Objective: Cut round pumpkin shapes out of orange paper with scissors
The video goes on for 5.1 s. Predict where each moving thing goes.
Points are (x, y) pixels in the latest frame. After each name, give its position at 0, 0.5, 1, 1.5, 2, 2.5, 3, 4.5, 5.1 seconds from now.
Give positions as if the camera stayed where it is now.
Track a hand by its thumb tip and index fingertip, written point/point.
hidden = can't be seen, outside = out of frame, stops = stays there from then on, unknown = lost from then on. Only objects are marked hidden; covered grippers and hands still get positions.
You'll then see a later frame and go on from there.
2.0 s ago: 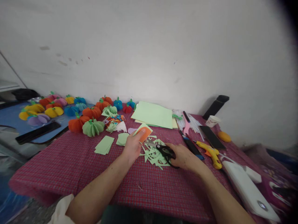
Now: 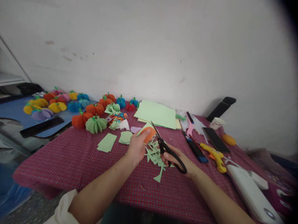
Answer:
black-handled scissors: (163, 146) (163, 145) (163, 145) (177, 135) (175, 143) (167, 146) (167, 145) (171, 141) (172, 140)
orange paper template with green paper: (148, 133) (148, 133) (148, 133) (154, 138) (164, 154) (166, 160) (164, 157) (159, 149) (159, 147)
left hand: (151, 130)/(150, 130) (151, 130)/(150, 130) (151, 130)/(150, 131) (156, 136)/(155, 135) (168, 153)/(167, 151) (170, 159)/(171, 157) (169, 156)/(170, 154) (163, 147)/(162, 146) (162, 145)/(161, 144)
right hand: (165, 154)/(158, 148) (164, 153)/(159, 150) (164, 153)/(160, 150) (170, 144)/(171, 136) (175, 154)/(171, 138) (170, 155)/(164, 141) (171, 153)/(165, 141) (167, 151)/(167, 141) (166, 151)/(167, 140)

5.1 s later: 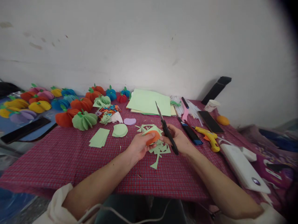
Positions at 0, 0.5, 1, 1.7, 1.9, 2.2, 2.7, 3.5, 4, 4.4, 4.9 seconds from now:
black-handled scissors: (166, 128) (166, 128) (167, 129) (168, 129) (167, 128) (168, 127) (162, 130) (163, 140) stops
left hand: (156, 134)/(155, 133) (157, 134)/(157, 133) (159, 135)/(158, 134) (159, 136)/(159, 136) (159, 137)/(159, 136) (158, 137)/(158, 135) (156, 134)/(156, 133) (158, 137)/(157, 136) stops
right hand: (160, 140)/(161, 129) (161, 139)/(161, 129) (162, 140)/(161, 130) (164, 139)/(162, 130) (163, 140)/(162, 131) (163, 138)/(163, 128) (166, 137)/(166, 127) (163, 135)/(160, 133) (161, 137)/(160, 136) (162, 136)/(161, 138) (163, 135)/(162, 132)

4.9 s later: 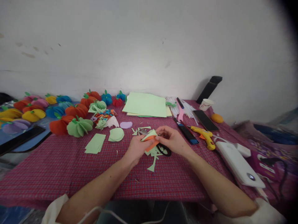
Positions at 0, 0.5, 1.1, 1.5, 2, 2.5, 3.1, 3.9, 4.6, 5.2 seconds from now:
orange paper template with green paper: (151, 141) (149, 139) (153, 132) (150, 137) (149, 137) (150, 137) (151, 138) (148, 138) stops
left hand: (155, 140)/(154, 140) (154, 137)/(154, 136) (148, 133)/(151, 134) (153, 137)/(154, 135) (152, 136)/(153, 137) (153, 137)/(154, 137) (155, 139)/(155, 138) (152, 136)/(153, 136) stops
right hand: (158, 137)/(157, 134) (157, 138)/(158, 144) (161, 131)/(162, 137) (158, 136)/(159, 142) (160, 138)/(159, 134) (160, 137)/(159, 135) (158, 138)/(158, 132) (155, 146)/(154, 139) (151, 149)/(150, 152) (150, 149)/(151, 153)

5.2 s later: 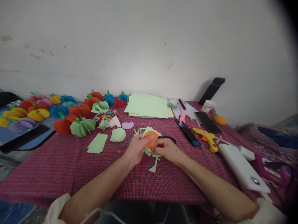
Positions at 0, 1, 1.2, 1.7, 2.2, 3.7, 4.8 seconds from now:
black-handled scissors: (160, 141) (160, 141) (158, 142) (158, 141) (154, 138) stops
orange paper template with green paper: (150, 138) (149, 139) (145, 135) (142, 132) (137, 129) (138, 131) (139, 132)
left hand: (154, 136)/(154, 136) (154, 136)/(154, 136) (150, 133)/(150, 134) (146, 129)/(145, 129) (140, 126)/(141, 127) (142, 128)/(143, 129) (143, 128)/(143, 129)
right hand: (152, 150)/(153, 153) (160, 140)/(158, 144) (165, 149)/(162, 142) (167, 147)/(160, 135) (164, 147)/(155, 139) (161, 146)/(157, 146) (162, 147)/(156, 145)

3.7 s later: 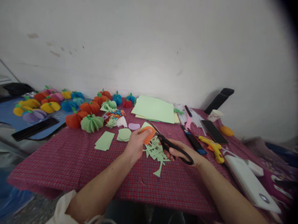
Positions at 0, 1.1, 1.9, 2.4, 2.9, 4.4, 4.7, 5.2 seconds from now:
black-handled scissors: (165, 142) (166, 142) (171, 142) (170, 144) (170, 144) (181, 148) (185, 141) (169, 136)
orange paper template with green paper: (148, 133) (148, 134) (150, 136) (152, 139) (152, 140) (157, 147) (156, 147) (159, 150)
left hand: (152, 130)/(152, 131) (152, 131)/(152, 132) (154, 134)/(155, 134) (156, 137)/(157, 138) (157, 138)/(157, 138) (162, 147)/(162, 146) (162, 146)/(161, 146) (164, 152)/(161, 154)
right hand: (169, 150)/(165, 149) (171, 151)/(164, 148) (175, 154)/(166, 147) (176, 155)/(166, 149) (175, 153)/(167, 151) (184, 161)/(171, 150) (185, 151)/(176, 144) (165, 150)/(165, 138)

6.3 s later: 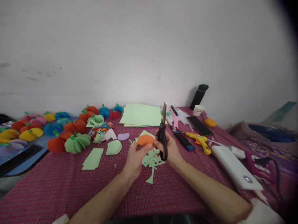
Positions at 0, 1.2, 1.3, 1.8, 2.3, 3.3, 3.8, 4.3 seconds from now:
black-handled scissors: (163, 131) (150, 144) (146, 147) (146, 148) (145, 149) (146, 147) (148, 147) (150, 146)
orange paper template with green paper: (146, 139) (127, 138) (125, 138) (128, 140) stops
left hand: (151, 145)/(150, 140) (131, 136)/(130, 137) (130, 136)/(128, 136) (133, 138)/(132, 139) stops
right hand: (154, 142)/(157, 134) (151, 154)/(146, 147) (149, 159)/(143, 152) (148, 159)/(142, 154) (147, 159)/(142, 154) (148, 158)/(143, 154) (149, 156)/(145, 154) (153, 156)/(149, 153)

